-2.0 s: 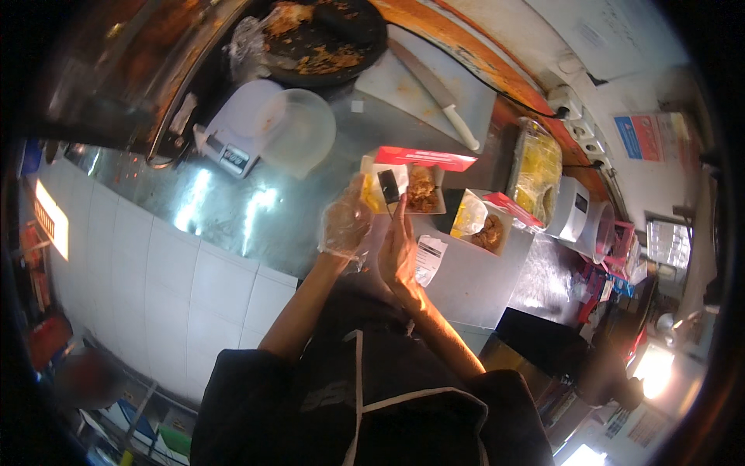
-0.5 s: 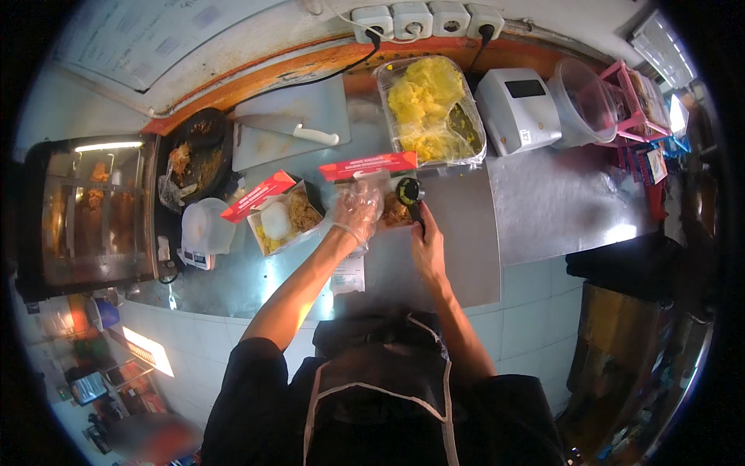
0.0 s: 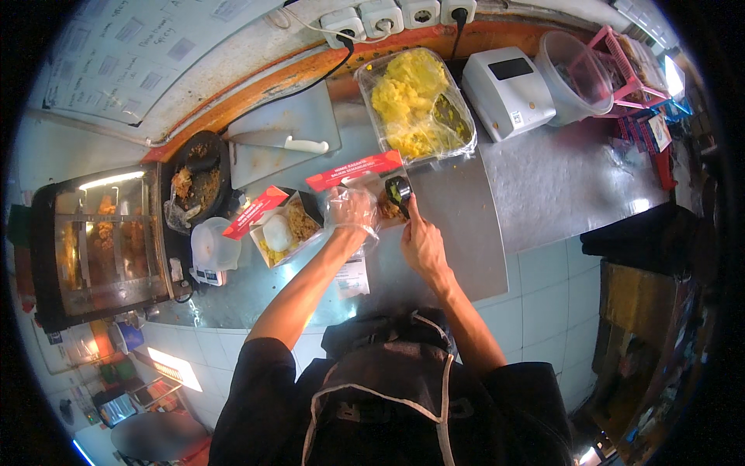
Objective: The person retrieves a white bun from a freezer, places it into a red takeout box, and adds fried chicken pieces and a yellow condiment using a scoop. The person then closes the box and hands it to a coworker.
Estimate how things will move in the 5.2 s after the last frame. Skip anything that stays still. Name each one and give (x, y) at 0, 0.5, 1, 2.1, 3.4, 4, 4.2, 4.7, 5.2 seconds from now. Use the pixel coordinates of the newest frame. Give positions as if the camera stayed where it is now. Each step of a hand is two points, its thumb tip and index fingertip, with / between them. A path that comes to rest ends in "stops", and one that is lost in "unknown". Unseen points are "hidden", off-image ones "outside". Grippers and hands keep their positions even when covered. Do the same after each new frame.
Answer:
black scoop: (402, 195) (403, 199) (404, 198) (366, 209) (371, 198) (370, 198) (369, 198) (455, 124) (448, 128)
left hand: (371, 211)/(362, 199) (352, 227)/(357, 196) (356, 240)/(363, 227) (337, 240)/(340, 223) (342, 226)/(342, 219) (338, 220)/(339, 215) (337, 226)/(338, 225) (370, 228)/(372, 219) (405, 228)/(409, 219)
right hand: (411, 225)/(416, 194) (412, 230)/(417, 199) (416, 227)/(418, 198) (393, 241)/(385, 207) (389, 222)/(384, 194) (389, 223)/(384, 195) (389, 227)/(385, 199) (480, 140)/(464, 123) (460, 142)/(442, 133)

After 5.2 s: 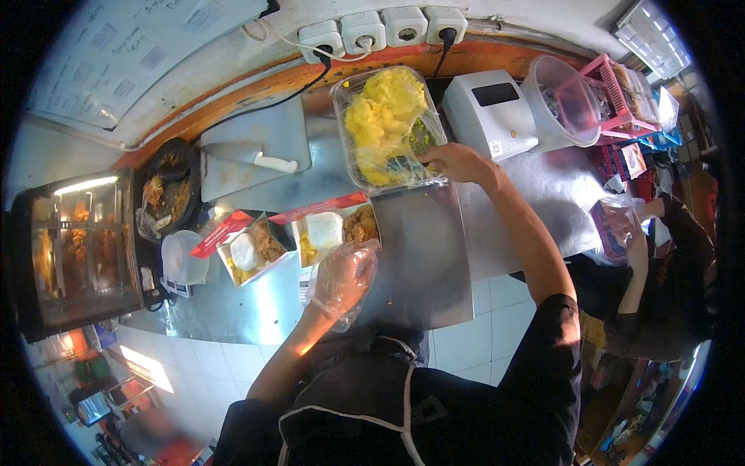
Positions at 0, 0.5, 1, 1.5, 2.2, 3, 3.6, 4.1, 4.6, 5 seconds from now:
black scoop: (424, 151) (415, 160) (453, 145) (316, 234) (327, 228) (322, 241) (400, 123) (415, 131) stops
red takeout box with rice and fried chicken: (333, 227) (333, 227) (333, 227) (333, 227) (333, 227) (333, 227) (333, 227) (336, 224) (448, 274) (515, 235)
left hand: (371, 259)/(375, 249) (358, 256)/(362, 244) (296, 264)/(291, 251) (307, 249)/(311, 249) (321, 256)/(312, 245) (319, 257)/(314, 250) (313, 249)/(311, 252) (307, 239)/(304, 240) (400, 266)/(395, 266) (489, 271)/(482, 268)
right hand: (434, 167)/(417, 157) (436, 164)/(431, 170) (466, 172)/(458, 163) (337, 270)/(330, 246) (343, 269)/(331, 243) (346, 277)/(334, 250) (407, 150)/(410, 133) (382, 230)/(383, 221) (479, 293)/(477, 283) (539, 220)/(533, 219)

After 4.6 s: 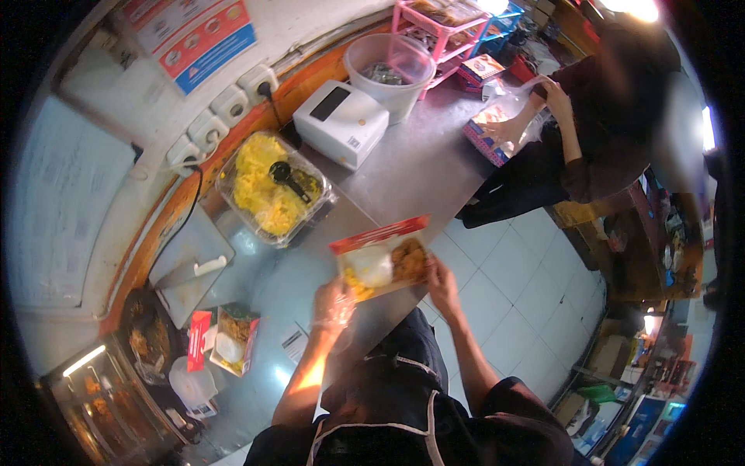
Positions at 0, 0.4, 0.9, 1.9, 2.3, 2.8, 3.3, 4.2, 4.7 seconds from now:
red takeout box with rice and fried chicken: (383, 262) (430, 194) (435, 168) (441, 137) stops
red takeout box with rice and shredded chicken: (227, 339) (227, 339) (227, 339) (236, 328) (259, 334) (340, 298) (397, 197) (423, 154) (423, 154)
white paper receipt: (296, 344) (296, 344) (296, 344) (296, 344) (314, 337) (382, 280) (432, 180) (469, 187) (463, 188)
left hand: (346, 283)/(343, 286) (432, 237)/(425, 240) (443, 199)/(425, 189) (222, 350)/(209, 343) (263, 363)/(253, 357) (331, 331)/(317, 318) (393, 220)/(377, 224) (451, 178)/(446, 176) (447, 170)/(446, 173)
right hand: (426, 259)/(422, 253) (444, 168)/(440, 171) (476, 180)/(473, 173) (312, 340)/(315, 329) (326, 322)/(322, 313) (382, 284)/(379, 283) (435, 189)/(434, 191) (475, 182)/(474, 188) (472, 181)/(470, 185)

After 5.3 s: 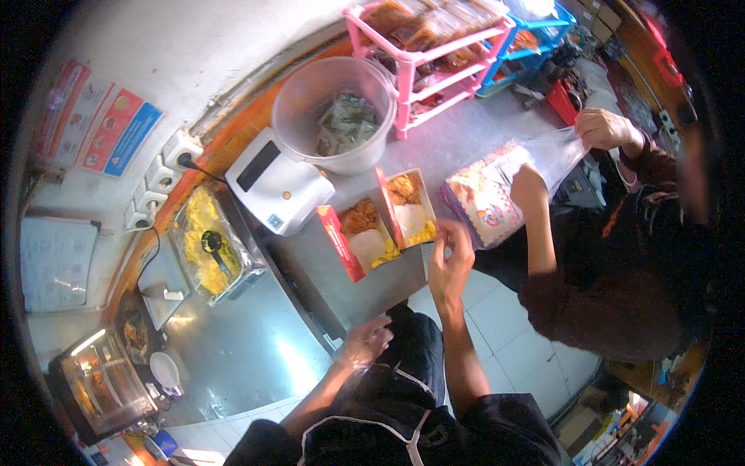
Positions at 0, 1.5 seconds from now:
left hand: (389, 330)/(389, 320) (334, 350)/(335, 336)
right hand: (436, 232)/(437, 221) (340, 94)/(340, 94)

